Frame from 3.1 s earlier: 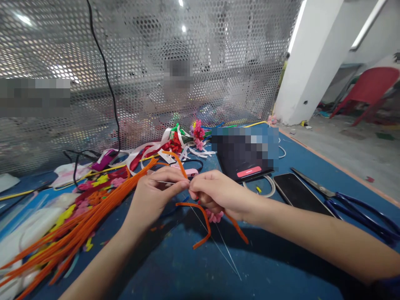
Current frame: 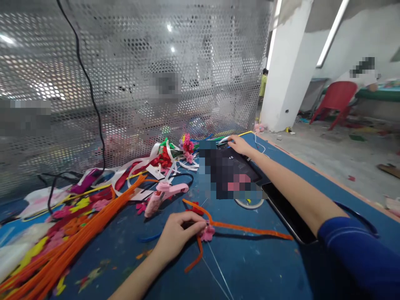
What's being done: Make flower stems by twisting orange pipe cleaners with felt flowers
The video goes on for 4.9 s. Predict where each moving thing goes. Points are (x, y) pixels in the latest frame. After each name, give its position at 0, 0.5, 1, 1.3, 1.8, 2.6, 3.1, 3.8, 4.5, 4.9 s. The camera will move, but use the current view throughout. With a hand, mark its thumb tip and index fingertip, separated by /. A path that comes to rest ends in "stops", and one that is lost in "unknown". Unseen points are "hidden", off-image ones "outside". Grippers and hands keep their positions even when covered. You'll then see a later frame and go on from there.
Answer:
orange pipe cleaner: (233, 227) (233, 229) (233, 230) (223, 215) (191, 207) (188, 209) (186, 243) (186, 228) (203, 233) (201, 226)
thin metal needle: hidden hidden hidden hidden (171, 215) (161, 237) (153, 256) (157, 244) (179, 241) (184, 228)
left hand: (206, 223)/(207, 230) (207, 224)/(208, 231) (208, 224)/(209, 232) (201, 216)/(202, 220) (181, 216)/(184, 213) (169, 238)/(185, 218) (167, 238)/(183, 226) (181, 241)/(185, 244) (197, 235)/(201, 229) (198, 228)/(198, 234)
right hand: (229, 142)/(227, 142) (223, 143)/(223, 141) (225, 146)/(227, 145) (214, 183)/(218, 179) (193, 210)/(188, 217) (191, 212)/(194, 223) (185, 239)/(190, 247) (191, 238)/(196, 245) (201, 235)/(204, 243) (199, 227)/(204, 236)

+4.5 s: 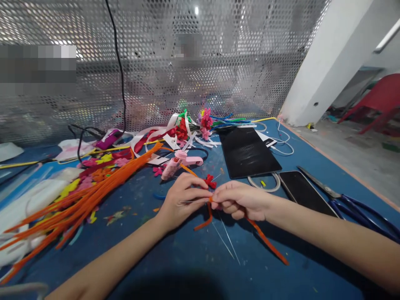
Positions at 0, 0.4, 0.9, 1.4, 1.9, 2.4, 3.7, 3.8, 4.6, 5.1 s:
orange pipe cleaner: (216, 200) (216, 193) (214, 183) (221, 201) (227, 218) (211, 220) (220, 205) (222, 196) (214, 191) (217, 198)
thin metal needle: (193, 202) (199, 191) (198, 190) hidden hidden hidden hidden hidden hidden hidden
left hand: (209, 201)/(214, 196) (212, 194)/(212, 199) (213, 194)/(212, 190) (206, 214)/(219, 223) (215, 221)/(224, 219) (213, 215)/(216, 222) (213, 203)/(217, 193) (214, 208)/(218, 198) (207, 203)/(215, 198) (210, 209)/(217, 206)
right hand: (213, 201)/(217, 208) (214, 193)/(219, 201) (218, 186)/(219, 195) (223, 202)/(229, 208) (225, 213)/(229, 223) (225, 229)/(218, 229) (223, 205)/(226, 216) (223, 206)/(227, 218) (218, 204)/(220, 215) (220, 210)/(222, 210)

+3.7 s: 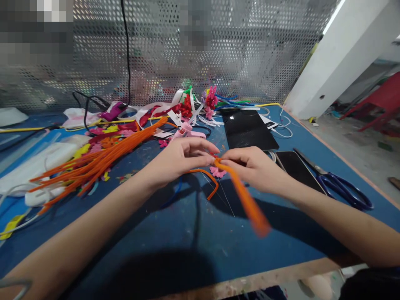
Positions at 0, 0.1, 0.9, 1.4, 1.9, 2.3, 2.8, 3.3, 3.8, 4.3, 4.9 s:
orange pipe cleaner: (220, 164) (222, 156) (214, 157) (216, 166) (218, 170) (218, 169) (209, 164) (213, 165) (222, 155) (260, 173) (268, 202)
left hand: (214, 161)/(218, 155) (214, 164)/(219, 157) (207, 167)/(214, 162) (209, 173)/(215, 171) (208, 178)/(213, 179) (209, 179)/(212, 178) (213, 162)/(208, 169) (210, 170)/(215, 166) (213, 160)/(213, 160) (210, 180)/(215, 174) (214, 205)/(226, 194)
right hand: (222, 163)/(224, 174) (223, 162)/(225, 173) (217, 168)/(218, 177) (218, 175)/(219, 177) (216, 181)/(214, 182) (216, 180)/(216, 183) (218, 172)/(220, 177) (219, 172)/(217, 175) (225, 163)/(217, 159) (223, 170)/(221, 175) (238, 199)/(229, 202)

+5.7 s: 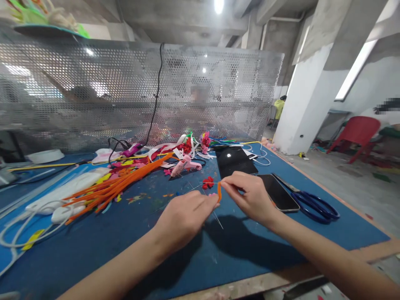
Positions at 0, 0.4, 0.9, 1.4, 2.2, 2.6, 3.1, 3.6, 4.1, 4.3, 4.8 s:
orange pipe cleaner: (226, 183) (238, 191) (237, 202) (236, 179) (233, 197) (233, 184) (228, 185) (249, 193) (237, 205) (249, 199) (237, 191)
left hand: (213, 203)/(217, 199) (209, 203)/(214, 198) (206, 198)/(213, 196) (209, 200)/(213, 200) (210, 209)/(214, 207) (212, 193)/(216, 198) (205, 192)/(206, 199) (202, 204)/(208, 203) stops
right hand: (226, 187)/(223, 194) (227, 194)/(226, 204) (225, 206)/(227, 216) (228, 188)/(229, 198) (227, 195)/(228, 205) (229, 186)/(231, 196) (220, 186)/(214, 189) (218, 192)/(217, 197) (218, 204)/(216, 212) (219, 197)/(218, 204) (218, 197)/(217, 203)

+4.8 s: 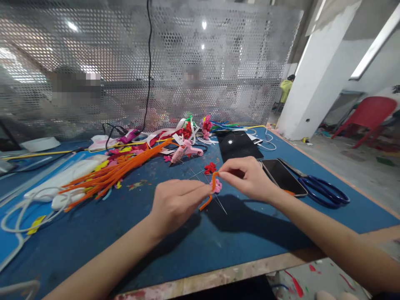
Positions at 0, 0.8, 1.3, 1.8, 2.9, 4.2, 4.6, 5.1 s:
orange pipe cleaner: (241, 177) (240, 188) (240, 186) (251, 184) (260, 185) (256, 189) (254, 194) (254, 194)
left hand: (203, 190)/(210, 189) (203, 190)/(209, 189) (205, 187)/(209, 188) (202, 187)/(208, 186) (202, 193)/(208, 191) (213, 197)/(208, 196) (208, 193)/(213, 195) (206, 195)/(213, 191)
right hand: (220, 183)/(219, 190) (219, 189)/(219, 195) (218, 186)/(217, 194) (220, 191)/(217, 196) (223, 188)/(219, 194) (217, 202)/(220, 205) (215, 195)/(214, 197) (217, 192)/(216, 196)

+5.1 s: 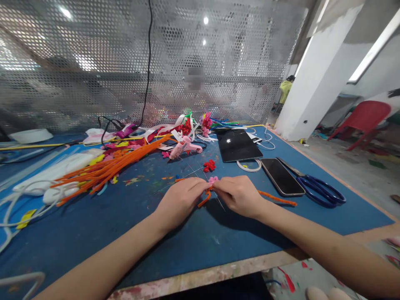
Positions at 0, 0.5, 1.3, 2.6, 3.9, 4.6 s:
orange pipe cleaner: (253, 192) (253, 188) (258, 182) (250, 197) (226, 198) (253, 183)
left hand: (205, 192)/(212, 188) (211, 189)/(208, 197) (212, 192)/(206, 207) (208, 197)/(210, 194) (204, 197)/(212, 200) (209, 193)/(212, 190)
right hand: (216, 189)/(215, 193) (216, 194)/(217, 199) (218, 196)/(218, 197) (215, 197)/(218, 206) (216, 197)/(218, 204) (212, 191)/(214, 192)

